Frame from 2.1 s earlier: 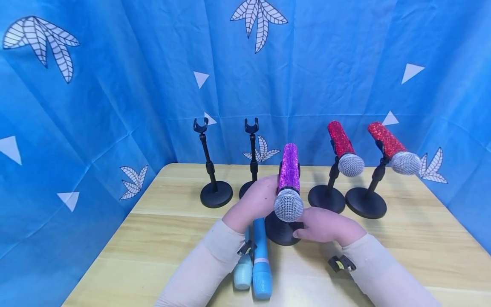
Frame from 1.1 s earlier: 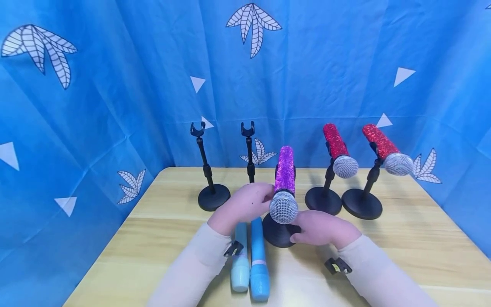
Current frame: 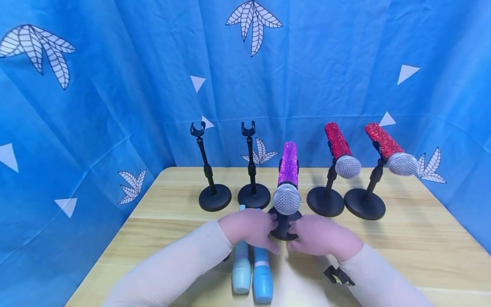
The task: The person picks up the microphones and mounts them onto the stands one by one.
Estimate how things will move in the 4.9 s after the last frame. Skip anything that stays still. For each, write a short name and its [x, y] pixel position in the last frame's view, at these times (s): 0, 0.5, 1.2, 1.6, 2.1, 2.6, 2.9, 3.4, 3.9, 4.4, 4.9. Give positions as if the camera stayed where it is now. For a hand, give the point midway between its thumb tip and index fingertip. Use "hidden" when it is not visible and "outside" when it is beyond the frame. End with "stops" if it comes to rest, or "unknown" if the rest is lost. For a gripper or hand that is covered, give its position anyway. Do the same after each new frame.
purple glitter microphone: [288, 177] [294, 161] [297, 155] stops
black microphone stand: [284, 217] [289, 194] [292, 187] stops
bright blue microphone: [262, 261] [262, 261] [262, 261] [262, 261] [294, 254] [288, 258] [288, 232] [292, 221] [291, 213] [292, 211] [286, 207]
black microphone stand: [252, 168] [252, 168] [252, 168] [252, 168] [252, 168] [252, 168] [252, 168] [252, 168] [253, 171] [252, 181] [252, 197]
left hand: [276, 238] [281, 221] [284, 212] [274, 204] [229, 184] [225, 170] [240, 160] [250, 156] [251, 160] [250, 172] [251, 189]
right hand: [289, 244] [292, 224] [294, 218] [293, 218] [284, 229] [284, 247] [283, 234] [288, 222] [291, 218] [290, 218] [274, 207]

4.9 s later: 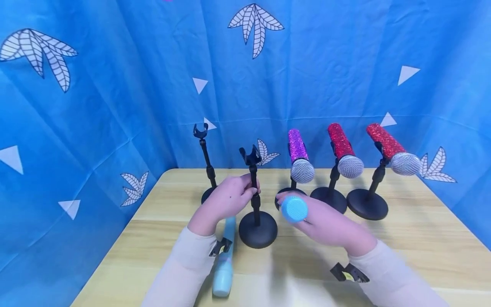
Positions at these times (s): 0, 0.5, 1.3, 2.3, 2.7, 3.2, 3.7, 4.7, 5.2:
bright blue microphone: [292, 208] [283, 189] [265, 142] [247, 140] [246, 142] [252, 155] [252, 169] stops
black microphone stand: [255, 199] [256, 206] [255, 208] [255, 209] [256, 209] stops
left hand: [255, 190] [254, 200] stops
right hand: [279, 209] [264, 193] [256, 144] [238, 147] [239, 158] [239, 160] [242, 167] [238, 170] [247, 172]

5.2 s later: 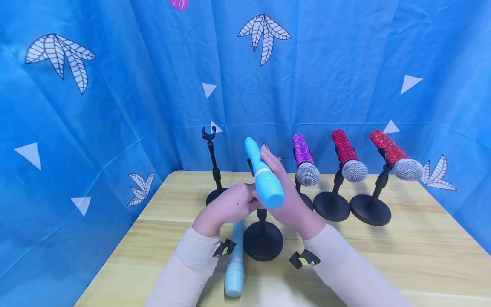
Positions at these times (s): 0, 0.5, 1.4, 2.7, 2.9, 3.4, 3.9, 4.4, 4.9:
bright blue microphone: [262, 171] [263, 171] [263, 171] [264, 171] [263, 172] [262, 174] [261, 176] [261, 183] [261, 188]
black microphone stand: [262, 214] [262, 215] [262, 215] [263, 216] [263, 217] [263, 219] [263, 220] [262, 226] [261, 230]
left hand: [264, 203] [264, 204] [262, 209] [264, 204] [265, 206] [263, 208] [259, 212] stops
right hand: [255, 174] [263, 212] [268, 247] stops

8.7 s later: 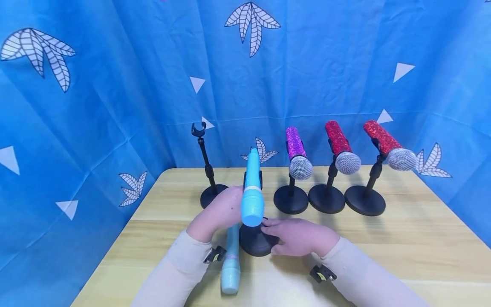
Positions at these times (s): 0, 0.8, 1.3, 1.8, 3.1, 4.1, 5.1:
bright blue microphone: [252, 187] [250, 184] [251, 181] [247, 181] [248, 178] [253, 153] [233, 144]
black microphone stand: [255, 230] [256, 230] [256, 230] [255, 229] [258, 224] [254, 187] [254, 183]
left hand: [253, 205] [253, 206] [251, 206] [250, 205] [253, 233] [251, 211] [241, 195]

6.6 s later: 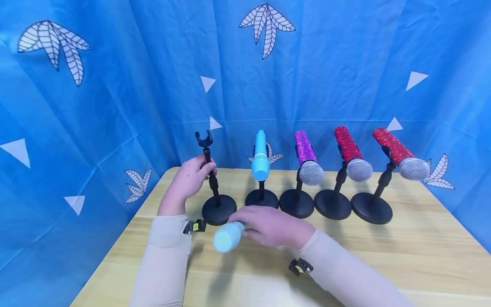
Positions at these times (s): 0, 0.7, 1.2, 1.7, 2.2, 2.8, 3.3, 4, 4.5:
pale mint-blue microphone: [232, 233] [256, 174] [241, 155] [231, 148] [230, 147] [231, 173] stops
black microphone stand: [213, 180] [226, 207] [236, 212] stops
left hand: [211, 165] [225, 196] [236, 201] [234, 202] [234, 202] [232, 201] [234, 197] stops
right hand: [232, 230] [236, 178] [228, 152] [218, 164] [221, 167] [230, 171] [226, 177] [230, 171] [236, 178]

